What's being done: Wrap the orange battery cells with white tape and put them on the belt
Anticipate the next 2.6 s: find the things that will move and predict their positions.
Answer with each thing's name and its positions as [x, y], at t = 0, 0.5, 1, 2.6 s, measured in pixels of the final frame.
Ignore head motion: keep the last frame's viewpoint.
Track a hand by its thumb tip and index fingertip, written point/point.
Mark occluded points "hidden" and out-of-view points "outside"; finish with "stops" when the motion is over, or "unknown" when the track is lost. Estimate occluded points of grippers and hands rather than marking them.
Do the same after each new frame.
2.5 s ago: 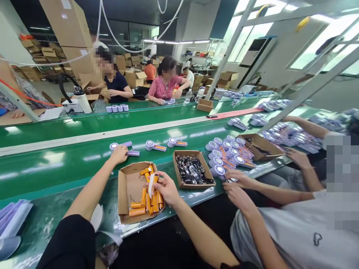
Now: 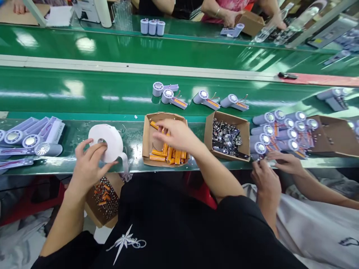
white tape roll: [105, 143] [87, 135] [126, 139] [111, 152]
orange battery cell: hidden hidden [160, 124] [190, 133]
left hand: [113, 159]/[111, 149] [105, 150]/[101, 140] [118, 150]/[132, 144] [114, 153]/[115, 142]
right hand: [150, 141]/[149, 133] [146, 154]/[150, 153] [153, 133]/[154, 126] [187, 132]/[193, 123]

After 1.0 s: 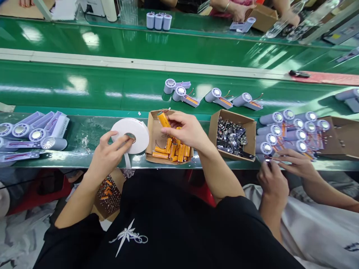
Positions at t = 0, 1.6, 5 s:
white tape roll: [130, 136] [113, 148] [118, 150]
orange battery cell: [164, 121] [204, 129] hidden
left hand: [121, 146]/[135, 141] [116, 150]/[118, 139] [154, 104]/[155, 99]
right hand: [157, 130]/[157, 123] [191, 130]/[198, 122] unknown

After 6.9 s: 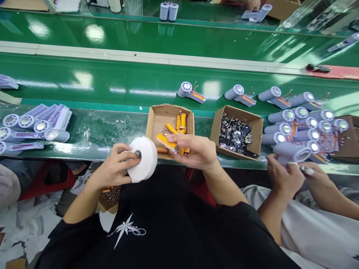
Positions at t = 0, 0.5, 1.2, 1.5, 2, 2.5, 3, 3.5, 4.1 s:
white tape roll: [142, 158] [151, 167] [149, 148] [153, 146] [114, 143] [111, 147] stops
orange battery cell: [167, 143] [167, 150] [173, 141] [182, 133] [171, 145] [175, 155] [163, 172] [171, 171] [168, 174]
lilac handheld fan housing: [62, 120] [62, 120] [62, 120] [62, 120] [62, 120] [62, 120] [62, 120] [71, 129] [78, 123]
left hand: [137, 172]/[140, 163] [143, 174]/[151, 170] [136, 153]/[151, 157] [154, 159]/[160, 153] [121, 156]/[122, 145] [159, 158]/[164, 159] [140, 156]/[143, 151] [76, 134]/[71, 127] [77, 124]/[79, 119]
right hand: [171, 152]/[173, 144] [172, 163]/[171, 164] [169, 148]/[160, 128] [182, 130]/[186, 113] [166, 152]/[167, 137] [162, 163]/[155, 153] [163, 175]/[156, 167] [171, 173]/[166, 161] [169, 173]/[162, 162]

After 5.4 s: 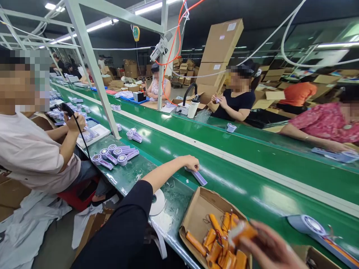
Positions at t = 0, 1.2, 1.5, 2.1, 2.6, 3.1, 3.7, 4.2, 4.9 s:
white tape roll: [157, 201] [157, 201] [157, 201] [153, 189] [168, 177] [156, 170] [186, 199] [192, 215] [210, 215]
orange battery cell: [242, 235] [209, 179] [209, 180] [240, 195] [309, 228] stops
orange battery cell: hidden hidden hidden hidden hidden hidden [231, 212] [220, 222] [249, 221]
lilac handheld fan housing: [196, 173] [204, 176] [209, 178] [301, 219] stops
left hand: [197, 172]/[197, 167] [208, 176]/[206, 172] [212, 176]/[210, 171] [148, 207]/[155, 196] [157, 185]/[166, 183] [158, 190]/[155, 172] [167, 203]/[182, 200] [167, 210]/[185, 219] [187, 219]/[200, 217]
right hand: [240, 220]/[241, 206] [207, 181]/[204, 175] [207, 181]/[205, 179] [224, 191]/[221, 188] [165, 238]/[168, 237] [196, 214]/[199, 211] [229, 207]/[221, 191] [213, 214]/[201, 198] [232, 212]/[234, 198]

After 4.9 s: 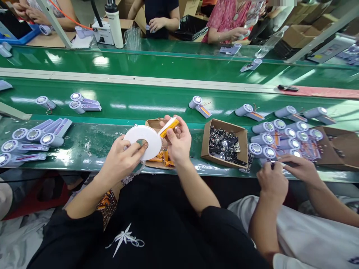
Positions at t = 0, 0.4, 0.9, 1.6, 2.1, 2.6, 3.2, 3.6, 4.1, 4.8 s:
white tape roll: [142, 143] [120, 148] [106, 146] [106, 146] [106, 146] [106, 146] [113, 139] [121, 139] [133, 154] [140, 153]
orange battery cell: [169, 127] [185, 128] [195, 154] [157, 101] [152, 109] [176, 110] stops
orange battery cell: hidden hidden hidden hidden hidden hidden hidden [153, 135] [156, 137] [156, 145]
lilac handheld fan housing: [84, 106] [84, 106] [86, 106] [142, 109] [147, 110] [168, 106] stops
left hand: [140, 155]/[148, 147] [121, 164]/[128, 155] [97, 108]/[94, 111] [145, 110]/[144, 106] [149, 109]/[147, 106] [128, 140]/[131, 130] [112, 153]/[117, 146] [119, 153]/[123, 145] [129, 167]/[135, 158] [129, 161]/[145, 161]
right hand: [164, 128]/[166, 117] [193, 118]/[192, 117] [197, 150]/[197, 144] [154, 103]/[155, 95] [149, 115]/[148, 111] [168, 126]/[164, 123] [122, 183]/[129, 188] [152, 136]/[154, 133] [158, 142]/[157, 140] [158, 151]/[154, 136]

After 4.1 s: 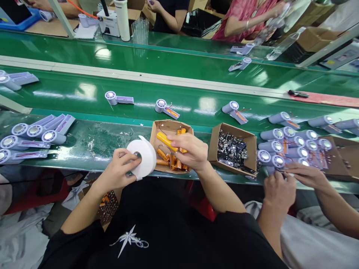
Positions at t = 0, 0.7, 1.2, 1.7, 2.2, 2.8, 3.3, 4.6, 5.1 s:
white tape roll: [141, 158] [148, 158] [152, 155] [127, 154] [125, 155] [125, 155] [125, 155] [128, 151] [139, 156]
orange battery cell: [167, 141] [167, 151] [174, 149] [225, 140] [202, 152] [149, 96] [149, 103] [165, 111] [165, 111]
orange battery cell: hidden hidden hidden hidden hidden hidden hidden [178, 158] [188, 146]
lilac handheld fan housing: [118, 99] [118, 99] [118, 99] [118, 99] [134, 99] [138, 102] [143, 104] [159, 108] [159, 108]
left hand: [134, 169]/[142, 161] [135, 164]/[152, 164] [140, 162]/[155, 162] [124, 168]/[132, 158] [138, 107]/[137, 102] [142, 101]/[141, 103] [148, 102]/[145, 103] [129, 167]/[127, 157] [130, 166]/[143, 161]
right hand: [169, 146]/[167, 144] [168, 156]/[163, 139] [166, 155]/[165, 137] [220, 141]/[233, 131] [196, 154]/[203, 140] [148, 103]/[147, 94] [150, 109]/[147, 103] [170, 157]/[168, 151] [196, 147]/[189, 139]

